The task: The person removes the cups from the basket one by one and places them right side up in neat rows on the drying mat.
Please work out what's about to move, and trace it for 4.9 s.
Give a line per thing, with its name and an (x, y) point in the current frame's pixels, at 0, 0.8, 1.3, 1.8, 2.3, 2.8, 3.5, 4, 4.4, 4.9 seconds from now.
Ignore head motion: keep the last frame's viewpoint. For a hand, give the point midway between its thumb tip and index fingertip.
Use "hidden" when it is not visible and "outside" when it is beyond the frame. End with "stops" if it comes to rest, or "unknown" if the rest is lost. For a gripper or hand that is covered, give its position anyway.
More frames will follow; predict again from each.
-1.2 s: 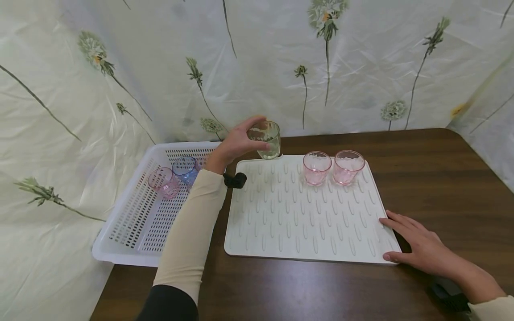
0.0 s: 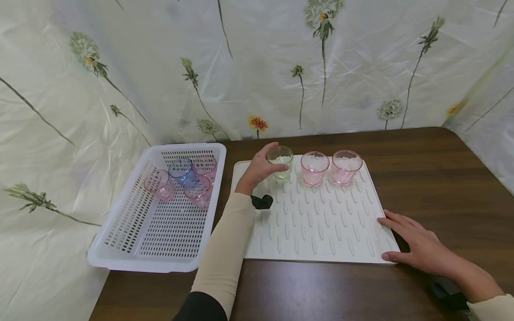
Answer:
left hand: (293, 155) (295, 160) (294, 159) (278, 127) (284, 116) (249, 127) (183, 150) (195, 164) (200, 183) (209, 187)

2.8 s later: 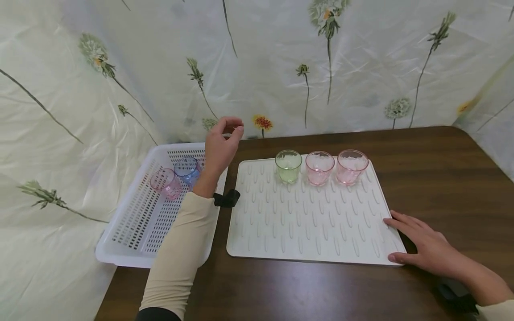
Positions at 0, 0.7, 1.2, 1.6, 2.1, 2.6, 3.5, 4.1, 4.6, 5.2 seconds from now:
pink translucent cup: (204, 190) (204, 190) (204, 190) (204, 190) (204, 190) (203, 190) (203, 190) (195, 186) (193, 171) (207, 165)
left hand: (253, 126) (188, 149) (200, 163) (205, 182) (213, 186) (217, 189) (220, 188) (212, 185) (209, 167) (224, 160)

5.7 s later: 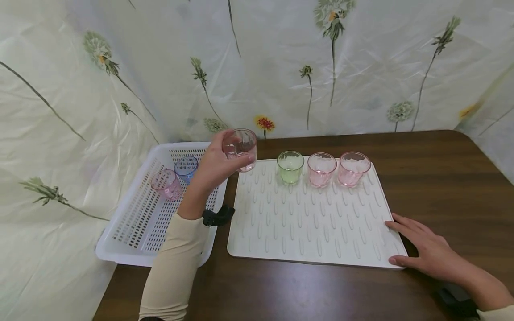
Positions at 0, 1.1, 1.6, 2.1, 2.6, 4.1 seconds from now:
pink translucent cup: (240, 149) (257, 158) (259, 165) (260, 165) (263, 168) (267, 168)
left hand: (254, 144) (269, 154) (270, 161) (272, 161) (274, 164) (276, 139)

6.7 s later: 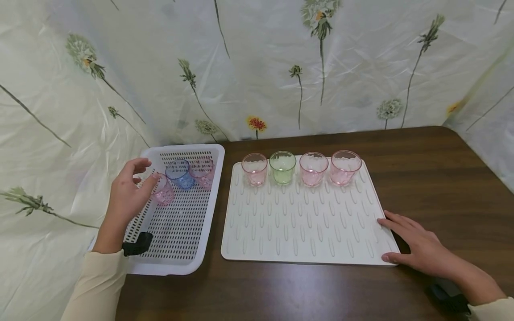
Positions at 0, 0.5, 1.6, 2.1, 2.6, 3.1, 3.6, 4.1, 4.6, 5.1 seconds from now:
pink translucent cup: (162, 190) (162, 190) (163, 191) (162, 190) (158, 187) (153, 168) (182, 159) (231, 155) (278, 161) (315, 185)
left hand: (167, 167) (166, 174) (175, 185) (176, 184) (168, 183) (163, 164) (196, 155) (245, 153) (290, 161) (325, 183)

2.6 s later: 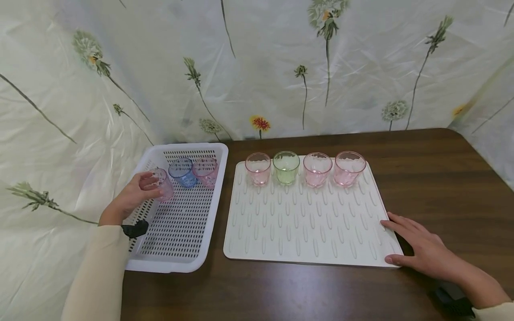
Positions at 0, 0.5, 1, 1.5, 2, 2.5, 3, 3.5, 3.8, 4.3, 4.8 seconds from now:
pink translucent cup: (161, 185) (158, 166) (187, 157) (235, 154) (282, 161) (319, 186) (335, 196) (338, 198) stops
left hand: (172, 181) (167, 162) (201, 154) (249, 152) (294, 161) (329, 184) (344, 193) (347, 195) (348, 196) (349, 197) (343, 187)

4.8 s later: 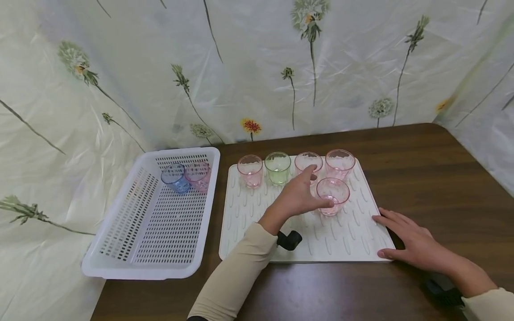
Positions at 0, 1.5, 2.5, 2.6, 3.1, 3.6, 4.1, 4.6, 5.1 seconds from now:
left hand: (333, 184) (232, 174) (179, 171) (179, 172) (185, 174) stops

